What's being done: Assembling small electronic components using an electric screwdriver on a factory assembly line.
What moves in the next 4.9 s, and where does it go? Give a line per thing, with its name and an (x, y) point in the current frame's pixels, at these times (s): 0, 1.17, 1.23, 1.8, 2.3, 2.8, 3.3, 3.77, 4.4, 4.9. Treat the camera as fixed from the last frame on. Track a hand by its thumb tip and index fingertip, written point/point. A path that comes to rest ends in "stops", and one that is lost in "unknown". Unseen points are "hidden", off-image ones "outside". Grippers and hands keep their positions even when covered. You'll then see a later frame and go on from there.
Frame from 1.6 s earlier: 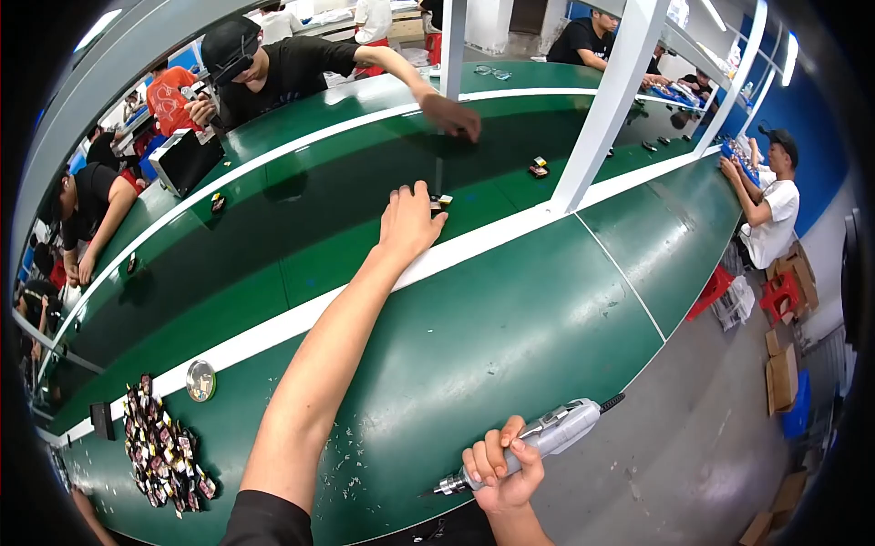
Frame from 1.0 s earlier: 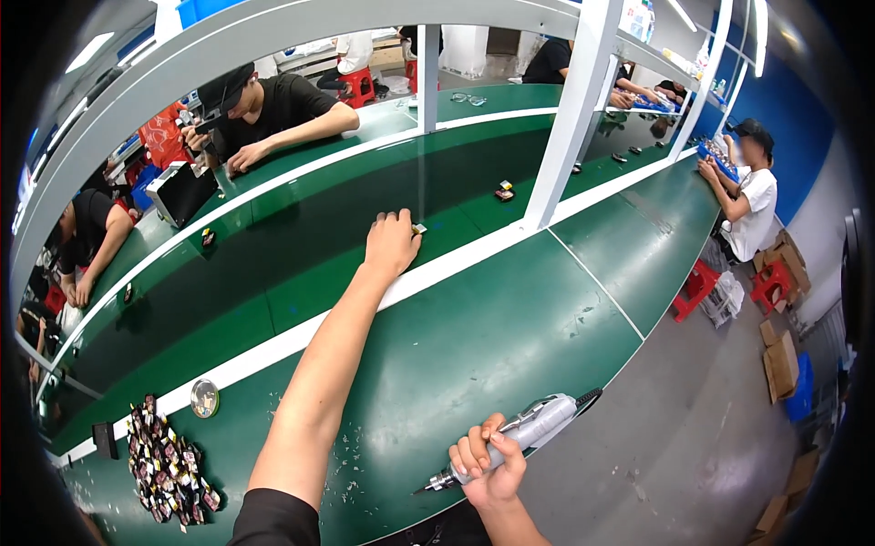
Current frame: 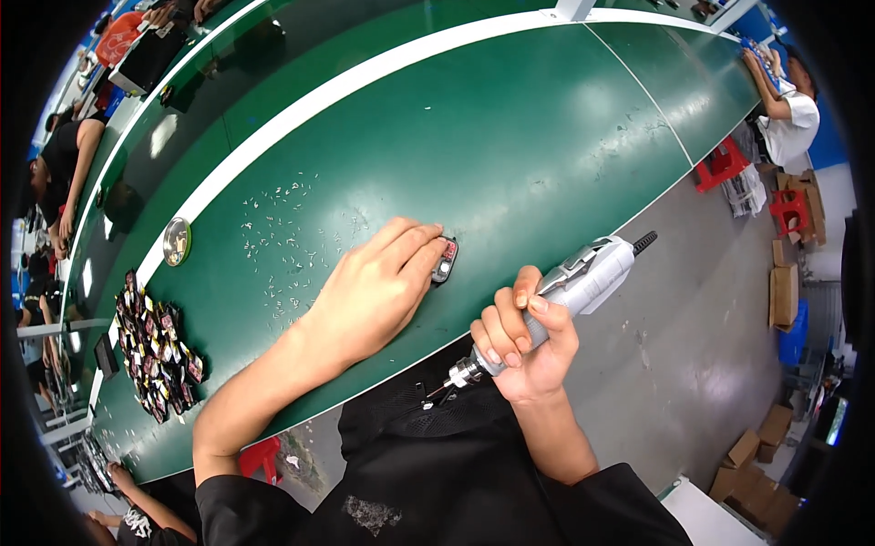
silver electric screwdriver: (547, 303) (602, 287) (606, 280) (577, 246) (567, 243) (565, 248) (528, 252) (537, 256) (533, 259) (514, 315)
small black electronic module: (443, 259) (473, 303) (471, 304) (473, 303) (477, 299) (278, 315) hidden hidden hidden hidden
left hand: (419, 275)/(441, 247) (439, 333)/(454, 292) (438, 333)/(454, 292) (434, 327)/(452, 294) (441, 325)/(458, 291) (286, 345)/(277, 307) (186, 327)/(172, 303) (244, 231)/(240, 221) (285, 312)/(283, 320) (371, 365)/(391, 370)
right hand: (537, 296)/(526, 302) (613, 275)/(587, 270) (633, 259)/(605, 253) (614, 213)/(581, 210) (549, 220)/(546, 236) (585, 237)/(580, 232) (537, 226)/(528, 232) (545, 226)/(537, 234) (542, 226)/(532, 233) (573, 266)/(548, 266)

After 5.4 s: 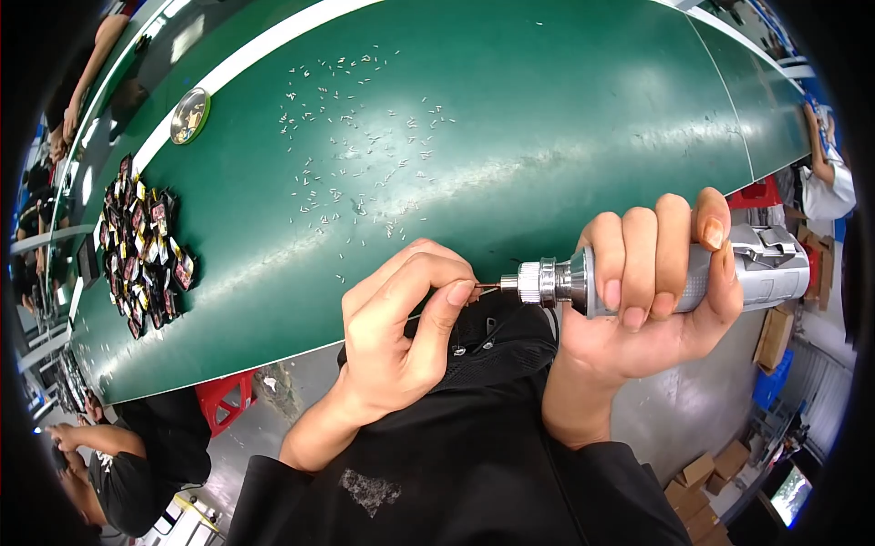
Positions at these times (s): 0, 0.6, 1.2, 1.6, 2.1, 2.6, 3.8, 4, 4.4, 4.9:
silver electric screwdriver: (663, 273) (662, 208) (665, 189) (665, 202) (662, 239) (627, 275) (722, 231) (713, 217) (708, 214) (725, 217)
small black electronic module: hidden outside outside outside (582, 139) (583, 166) (579, 228) (576, 228) (574, 229) (563, 245)
tiny silver screw: (476, 285) (519, 230) (522, 257) (524, 276) (527, 302) (485, 355) (591, 232) (583, 221) hidden hidden
left hand: (464, 277)/(462, 290) (425, 78)/(413, 95) outside outside (488, 187)/(529, 146) (506, 183)/(525, 160) (504, 258)/(544, 225) (505, 260)/(544, 227) (507, 263)/(547, 230) (521, 277)/(536, 244)
right hand: (734, 255)/(716, 239) (676, 179)/(668, 181) (660, 176)/(648, 175) (659, 186)/(649, 185) (666, 221)/(655, 224) (609, 262)/(596, 269) (752, 210)/(730, 199) (743, 196)/(722, 187) (730, 191)/(704, 206) (688, 242)/(677, 215)

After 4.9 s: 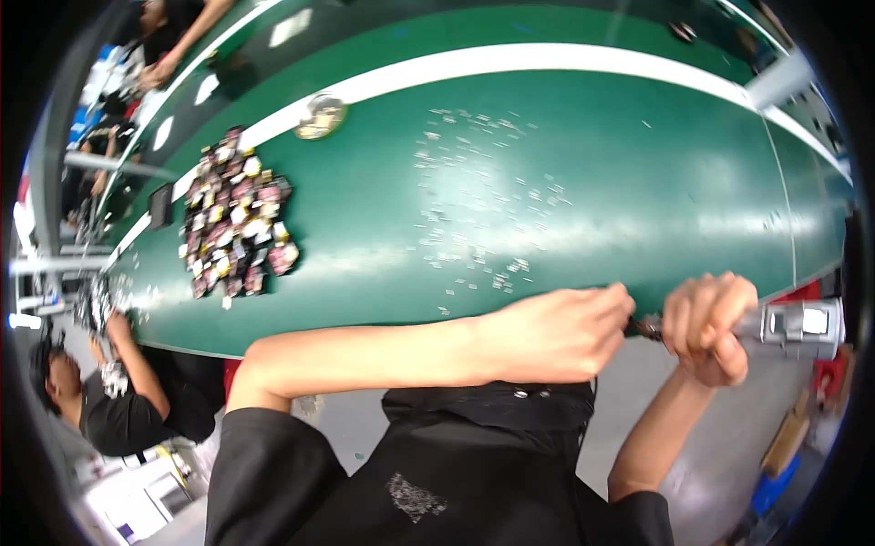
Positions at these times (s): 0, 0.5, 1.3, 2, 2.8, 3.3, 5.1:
silver electric screwdriver: (749, 328) (704, 305) (683, 307) (715, 356) (713, 364) (730, 338) (675, 360)
small black electronic module: hidden hidden hidden hidden hidden outside (693, 296)
tiny silver screw: hidden hidden hidden (560, 355) (588, 350) (600, 339) (559, 395)
left hand: (586, 346)/(604, 321) (203, 234)/(190, 208) (414, 152)/(411, 146) (554, 340)/(554, 336) (571, 345)/(569, 350) (590, 335)/(601, 301) (611, 281)/(632, 269)
right hand: (719, 343)/(716, 321) (712, 290)/(705, 282) (693, 289)/(683, 287) (760, 336)/(750, 329) (762, 354)/(754, 339) (748, 319)/(741, 317) (671, 343)/(662, 345)

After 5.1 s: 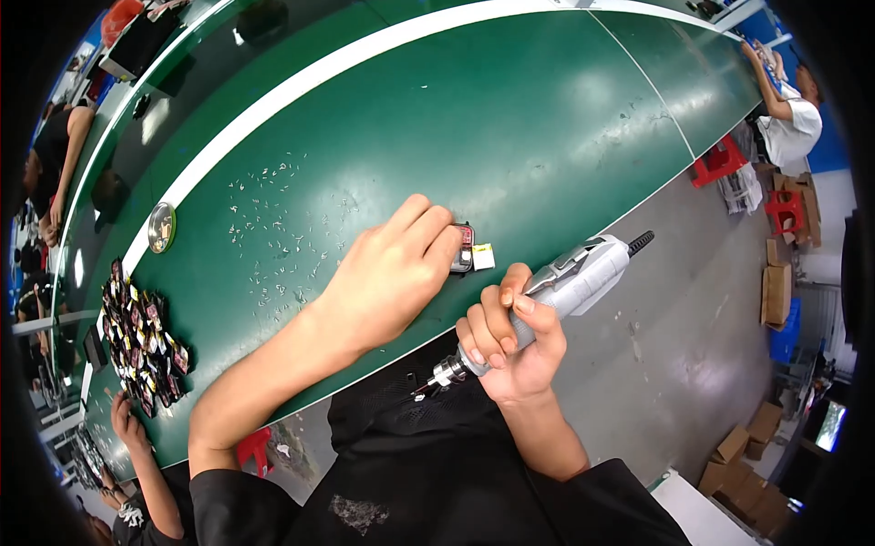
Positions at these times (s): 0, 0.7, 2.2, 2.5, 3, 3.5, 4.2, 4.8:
silver electric screwdriver: (539, 308) (632, 267) (583, 247) (533, 240) (524, 242) (522, 244) (521, 246) (519, 256)
small black electronic module: (463, 250) (480, 272) (220, 374) (97, 358) hidden hidden hidden hidden
tiny silver screw: (413, 393) (492, 307) hidden hidden hidden hidden hidden hidden
left hand: (441, 258)/(452, 236) (448, 310)/(466, 270) (309, 346)/(294, 319) (121, 365)/(105, 351) (232, 254)/(225, 240) (234, 236)/(229, 226) (221, 232)/(212, 230) (287, 312)/(286, 303)
right hand: (525, 293)/(514, 300) (650, 247)/(627, 238) (610, 257)/(604, 249) (539, 222)/(531, 224) (529, 214)/(519, 222) unknown

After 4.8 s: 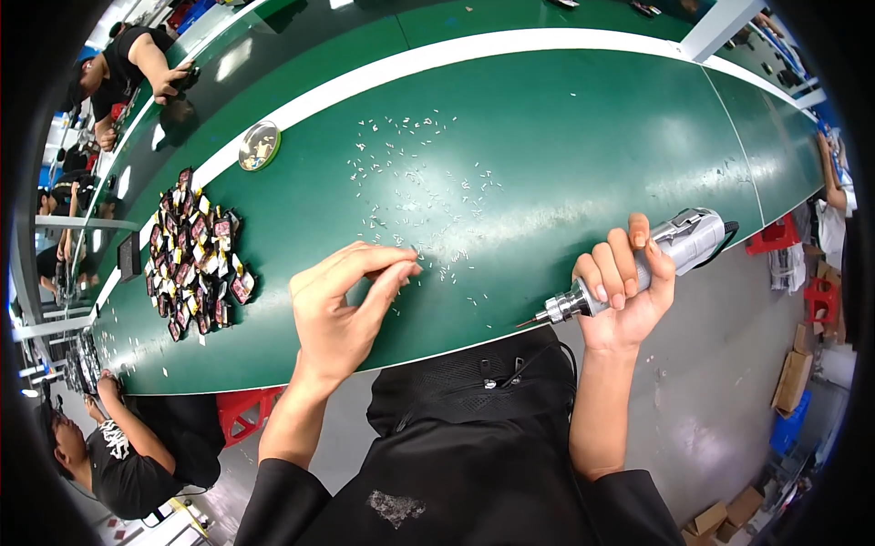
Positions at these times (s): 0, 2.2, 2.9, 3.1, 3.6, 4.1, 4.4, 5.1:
silver electric screwdriver: (640, 268) (665, 324) (676, 274) (661, 259) (663, 248) (672, 286) (656, 309) (639, 316)
small black electronic module: hidden hidden outside outside outside (602, 226) (605, 255) (608, 272)
tiny silver screw: (417, 259) (521, 344) (541, 292) (535, 286) (545, 309) (554, 336) (567, 324) (596, 298)
left hand: (403, 264)/(407, 254) (506, 335)/(517, 341) (432, 223)/(434, 221) (433, 91)/(428, 107) (476, 10)/outside (542, 254)/(581, 221) (558, 275)/(586, 249) (552, 290)/(583, 264)
right hand: (656, 241)/(646, 246) (725, 299)/(710, 289) (699, 249)/(689, 248) (675, 236)/(667, 239) (661, 238)/(652, 239) (671, 277)/(661, 280) (651, 301)/(640, 304) (618, 300)/(611, 297)

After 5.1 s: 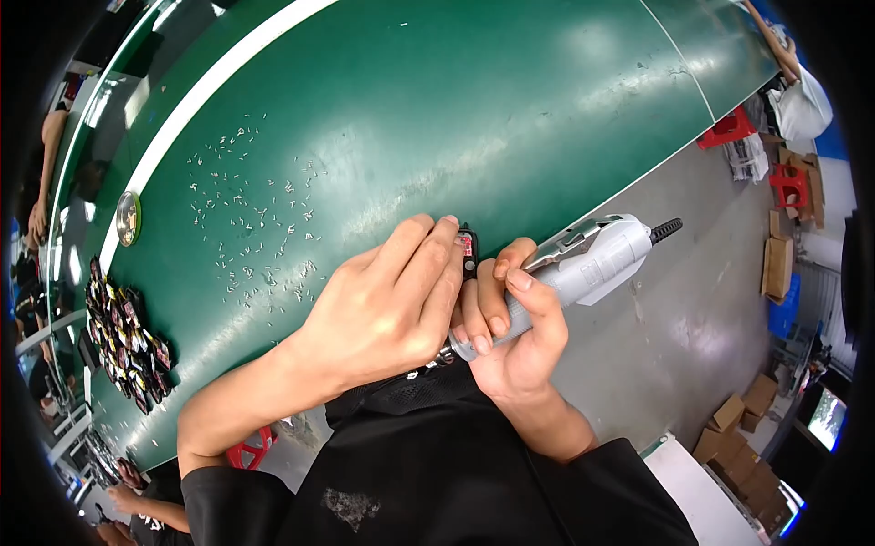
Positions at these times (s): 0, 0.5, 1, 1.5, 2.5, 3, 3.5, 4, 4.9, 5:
silver electric screwdriver: (550, 284) (663, 231) (614, 196) (610, 198) (532, 192) (541, 195) (536, 204) (569, 315) (579, 285) (597, 251)
tiny silver screw: (461, 291) (483, 259) (457, 237) hidden hidden hidden hidden hidden hidden hidden
tiny silver screw: hidden hidden hidden hidden hidden hidden hidden (371, 364) (379, 335) (392, 311)
left hand: (429, 274)/(454, 236) (425, 288)/(448, 245) (420, 288)/(446, 246) (420, 289)/(447, 239) (146, 302)/(130, 285) (198, 215)/(194, 201) (226, 272)/(219, 278) (347, 357)/(367, 352) (360, 320)/(371, 305) (272, 286)/(280, 257)
right hand: (516, 269)/(505, 268) (710, 200)/(675, 186) (660, 154)/(623, 161) (567, 164)/(559, 184) (534, 162)/(525, 169) (546, 164)/(532, 173) (538, 164)/(522, 174) (674, 259)/(640, 248) (663, 236)/(632, 227) (648, 198)/(623, 200)

